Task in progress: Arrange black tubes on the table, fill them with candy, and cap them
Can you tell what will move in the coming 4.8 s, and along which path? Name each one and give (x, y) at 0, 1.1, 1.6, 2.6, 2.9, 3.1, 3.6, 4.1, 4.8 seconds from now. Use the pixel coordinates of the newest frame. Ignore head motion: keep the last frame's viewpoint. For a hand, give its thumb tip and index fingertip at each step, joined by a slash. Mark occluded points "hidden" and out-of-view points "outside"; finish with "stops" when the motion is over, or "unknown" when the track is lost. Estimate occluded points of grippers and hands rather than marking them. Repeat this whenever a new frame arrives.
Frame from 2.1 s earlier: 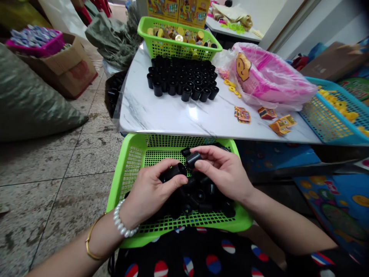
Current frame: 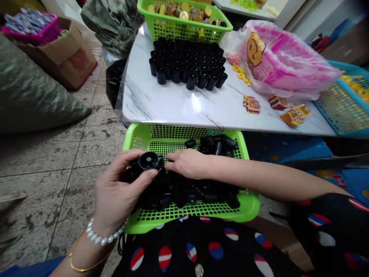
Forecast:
bunch of black plastic tubes: hidden (163, 180) (159, 183) (156, 183) (167, 193) (177, 199) (160, 75) (173, 78) (178, 81)
black plastic tube: hidden hidden hidden (187, 172) (200, 183) (203, 189) (205, 81) hidden hidden
right hand: (174, 167)/(171, 169) (181, 183)/(171, 168) (177, 192)/(157, 172) (199, 178)/(187, 154) (216, 192)/(198, 159) (218, 202)/(202, 167) (204, 88)/(205, 79) (211, 98)/(211, 89) (196, 160)/(197, 152)

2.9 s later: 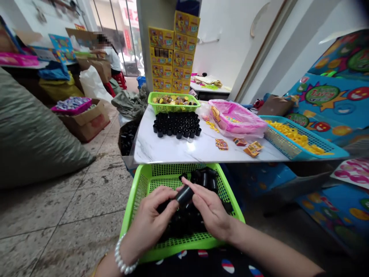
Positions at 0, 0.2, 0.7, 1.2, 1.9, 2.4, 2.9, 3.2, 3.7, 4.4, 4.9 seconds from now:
bunch of black plastic tubes: (166, 205) (172, 206) (161, 135) (169, 135) (172, 137) (169, 140) hidden hidden hidden hidden hidden
black plastic tube: (184, 195) (186, 197) (189, 135) hidden hidden hidden hidden hidden hidden hidden hidden
bunch of black plastic tubes: hidden hidden hidden hidden hidden hidden hidden hidden (181, 198) (162, 200) (158, 197)
left hand: (177, 201)/(183, 198) (183, 205)/(191, 199) (169, 134)/(166, 132) (174, 134)/(170, 132) (176, 139)/(177, 135) (171, 146)/(166, 139) (178, 169)/(174, 169) (191, 206)/(189, 196) (182, 204)/(185, 197) (169, 204)/(168, 196) (164, 198)/(162, 193)
right hand: (193, 199)/(182, 180) (193, 203)/(183, 183) (189, 139)/(188, 134) (193, 145)/(192, 140) (189, 191)/(189, 184) (197, 185)/(196, 180) (207, 176)/(203, 175) (201, 178)/(199, 177) (208, 189)/(201, 178) (185, 179)/(188, 180) (179, 183)/(175, 178)

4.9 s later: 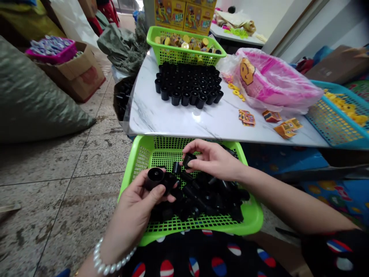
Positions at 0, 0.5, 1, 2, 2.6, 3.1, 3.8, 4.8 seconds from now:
bunch of black plastic tubes: (158, 179) (159, 185) (165, 232) (162, 215) (161, 208) (162, 213) (163, 211) (151, 191)
black plastic tube: (189, 161) (181, 175) (198, 224) hidden hidden hidden hidden hidden
left hand: (166, 183)/(164, 173) (173, 191)/(168, 177) (177, 244)/(178, 221) (174, 222)/(178, 208) (177, 217)/(181, 200) (180, 219)/(184, 207) (176, 220)/(175, 205) (158, 191)/(158, 174)
right hand: (187, 164)/(182, 155) (186, 180)/(177, 161) (203, 236)/(191, 201) (168, 169)/(163, 165) (183, 209)/(161, 194) (180, 215)/(154, 199) (188, 224)/(178, 196) (154, 169)/(158, 191)

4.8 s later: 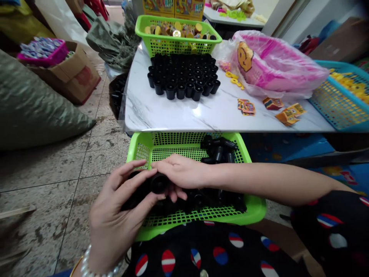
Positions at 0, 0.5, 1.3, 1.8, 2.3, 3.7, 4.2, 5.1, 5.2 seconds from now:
bunch of black plastic tubes: (150, 187) (141, 191) (149, 197) (151, 204) (172, 105) (182, 113) (181, 117) (170, 107) (174, 110)
black plastic tube: hidden (167, 164) (162, 181) hidden hidden hidden hidden hidden hidden
left hand: (157, 187)/(155, 171) (154, 192)/(152, 179) (161, 197)/(164, 184) (159, 198)/(164, 191) (180, 110)/(182, 104) (184, 120)/(185, 117) (188, 122)/(186, 115) (176, 110)/(169, 109) (182, 113)/(175, 110)
right hand: (152, 165)/(158, 187) (170, 171)/(162, 165) (168, 188)/(161, 169) (164, 202)/(146, 188) (183, 108)/(170, 96) (187, 116)/(183, 105) (209, 98)/(206, 87) (196, 108)/(195, 98) (187, 119)/(180, 105)

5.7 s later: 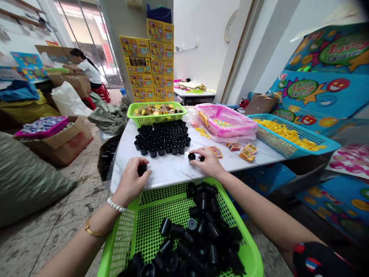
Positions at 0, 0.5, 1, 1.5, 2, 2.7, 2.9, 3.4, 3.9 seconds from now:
bunch of black plastic tubes: (142, 169) (135, 162) (148, 156) hidden hidden hidden hidden hidden hidden
black plastic tube: hidden hidden hidden hidden (219, 211) (215, 207) (222, 244) outside outside
bunch of black plastic tubes: hidden hidden hidden hidden hidden (163, 214) (184, 250) outside outside
left hand: (147, 171)/(147, 165) (141, 165)/(138, 162) (154, 157)/(147, 160) (159, 161)/(149, 159) (169, 227)/(167, 220) (168, 224)/(169, 211) (191, 265)/(191, 239) outside outside/(198, 275)
right hand: (192, 162)/(189, 153) (190, 154)/(191, 147) (207, 178)/(207, 176) (214, 201)/(210, 195) (218, 220)/(207, 197) (213, 215)/(206, 205) (226, 255)/(212, 229) outside outside/(199, 264)

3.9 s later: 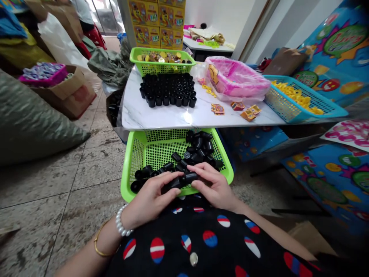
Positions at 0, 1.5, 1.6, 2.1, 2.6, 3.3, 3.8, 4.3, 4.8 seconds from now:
black plastic tube: (191, 178) (178, 171) (179, 172) hidden hidden hidden hidden hidden hidden
bunch of black plastic tubes: (173, 184) (169, 170) (169, 172) (168, 185) (136, 175) (149, 160) (150, 166) (139, 160) (105, 164)
black plastic tube: hidden hidden hidden hidden (171, 152) (167, 155) (159, 151) hidden hidden
left hand: (180, 189)/(186, 174) (174, 166)/(161, 174) (175, 171)/(159, 181) (181, 191)/(180, 182) (135, 156)/(140, 164) (160, 162)/(158, 155) (162, 167)/(160, 157) (151, 157)/(151, 147) (123, 158)/(123, 155)
right hand: (195, 182)/(188, 167) (176, 178)/(177, 169) (176, 183)/(178, 170) (174, 199)/(174, 181) (173, 156)/(168, 155) (170, 160)/(163, 159) (160, 156)/(153, 142) (161, 149)/(152, 149) (164, 165)/(159, 161)

